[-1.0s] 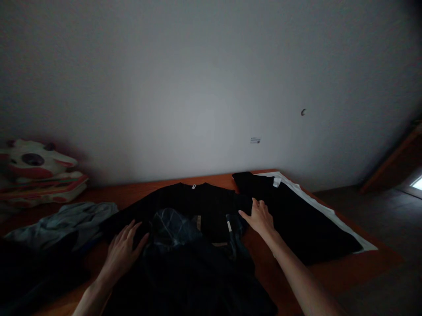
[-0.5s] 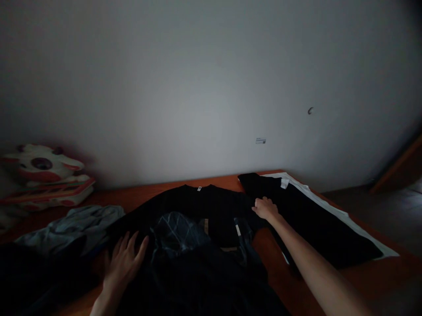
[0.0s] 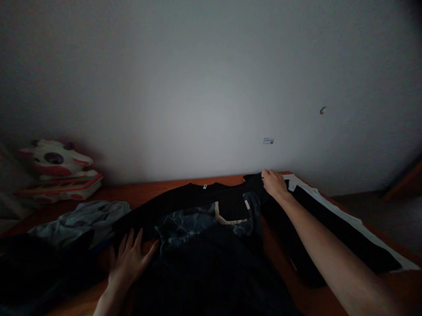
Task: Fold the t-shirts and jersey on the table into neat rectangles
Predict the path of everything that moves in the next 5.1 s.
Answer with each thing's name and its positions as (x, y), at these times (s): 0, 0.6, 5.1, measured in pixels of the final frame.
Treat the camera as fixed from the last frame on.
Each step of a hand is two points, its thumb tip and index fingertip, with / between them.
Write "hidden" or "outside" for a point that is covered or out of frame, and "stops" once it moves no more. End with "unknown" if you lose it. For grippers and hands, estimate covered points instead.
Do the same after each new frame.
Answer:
black t-shirt with blue patterned lining: (204, 246) (205, 248) (203, 254)
left hand: (153, 244)/(142, 231) (165, 270)/(161, 262) (157, 270)/(158, 269)
right hand: (264, 178)/(262, 176) (262, 249)/(268, 256) (262, 253)/(261, 254)

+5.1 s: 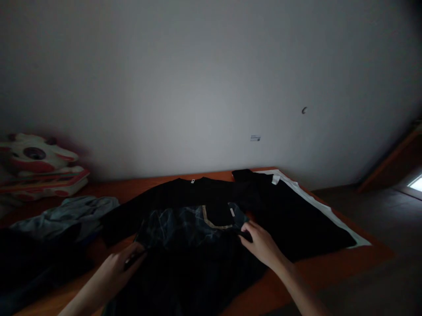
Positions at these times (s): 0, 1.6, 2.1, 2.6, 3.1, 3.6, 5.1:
black t-shirt with blue patterned lining: (190, 241) (192, 241) (191, 238) (190, 237) (194, 242) (194, 242) (196, 235)
left hand: (145, 256)/(147, 257) (101, 210)/(99, 212) unknown
right hand: (243, 238)/(242, 239) (172, 297)/(160, 275) (147, 309)/(135, 292) (159, 256)/(159, 235) (180, 221)/(180, 214) (177, 207)/(178, 207) (179, 218)/(179, 208)

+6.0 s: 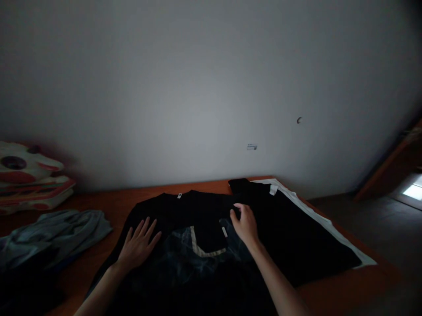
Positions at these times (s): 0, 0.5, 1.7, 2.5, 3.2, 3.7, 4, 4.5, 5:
black t-shirt with blue patterned lining: (183, 256) (178, 257) (170, 263) (173, 262) (173, 266) (172, 265) stops
left hand: (149, 240)/(160, 233) (158, 231)/(160, 220) (171, 230)/(172, 221) (174, 222)/(174, 216) (179, 235)/(180, 225) (181, 227)/(178, 223) (182, 231)/(180, 223) (183, 236)/(179, 222) (189, 245)/(185, 229)
right hand: (232, 211)/(233, 206) (241, 213)/(249, 214) (194, 250)/(189, 230) (218, 242)/(207, 230) (207, 242)/(204, 241) (206, 246)/(204, 248) (209, 212)/(205, 208) (197, 211)/(204, 201) (193, 212)/(200, 202)

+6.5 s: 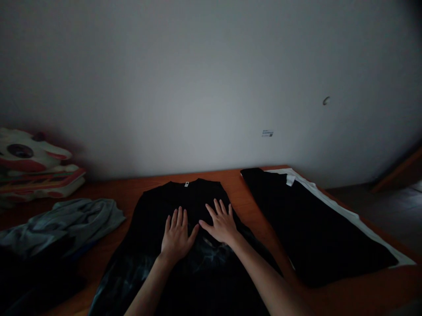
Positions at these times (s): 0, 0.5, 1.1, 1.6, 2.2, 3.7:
black t-shirt with blue patterned lining: (189, 249) (191, 249) (197, 247) (196, 244) (196, 258) (196, 251)
left hand: (197, 226)/(186, 211) (183, 214)/(184, 208) (168, 235)/(170, 223) (165, 227)/(167, 221) (132, 265)/(134, 260) unknown
right hand: (200, 221)/(207, 204) (210, 214)/(211, 202) (220, 222)/(219, 210) (228, 214)/(223, 209) (244, 221)/(239, 220) (279, 241)/(274, 230)

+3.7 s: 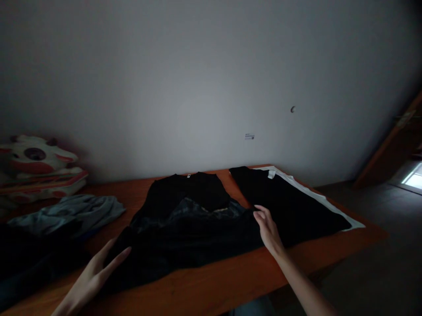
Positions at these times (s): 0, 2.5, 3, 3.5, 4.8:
black t-shirt with blue patterned lining: (189, 230) (186, 255) (186, 254) (183, 249) (180, 237)
right hand: (255, 213)/(253, 209) (261, 241)/(267, 249) (262, 224)/(266, 227) (235, 209)/(231, 206) (255, 229)/(256, 231)

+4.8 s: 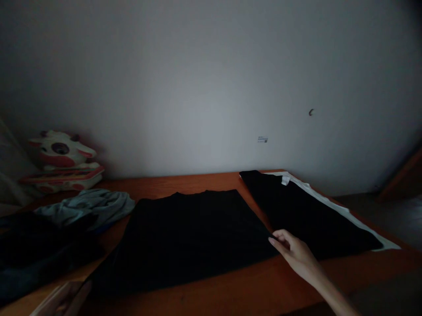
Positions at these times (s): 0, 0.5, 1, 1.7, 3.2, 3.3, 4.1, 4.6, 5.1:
black t-shirt with blue patterned lining: (190, 239) (189, 253) (190, 254) (191, 249) (193, 256) (193, 256) (192, 261) stops
right hand: (270, 239)/(270, 241) (242, 242)/(238, 229) (223, 250)/(225, 236) (200, 212)/(200, 213) (215, 212)/(218, 201) (220, 209)/(224, 201) (227, 199)/(229, 210) stops

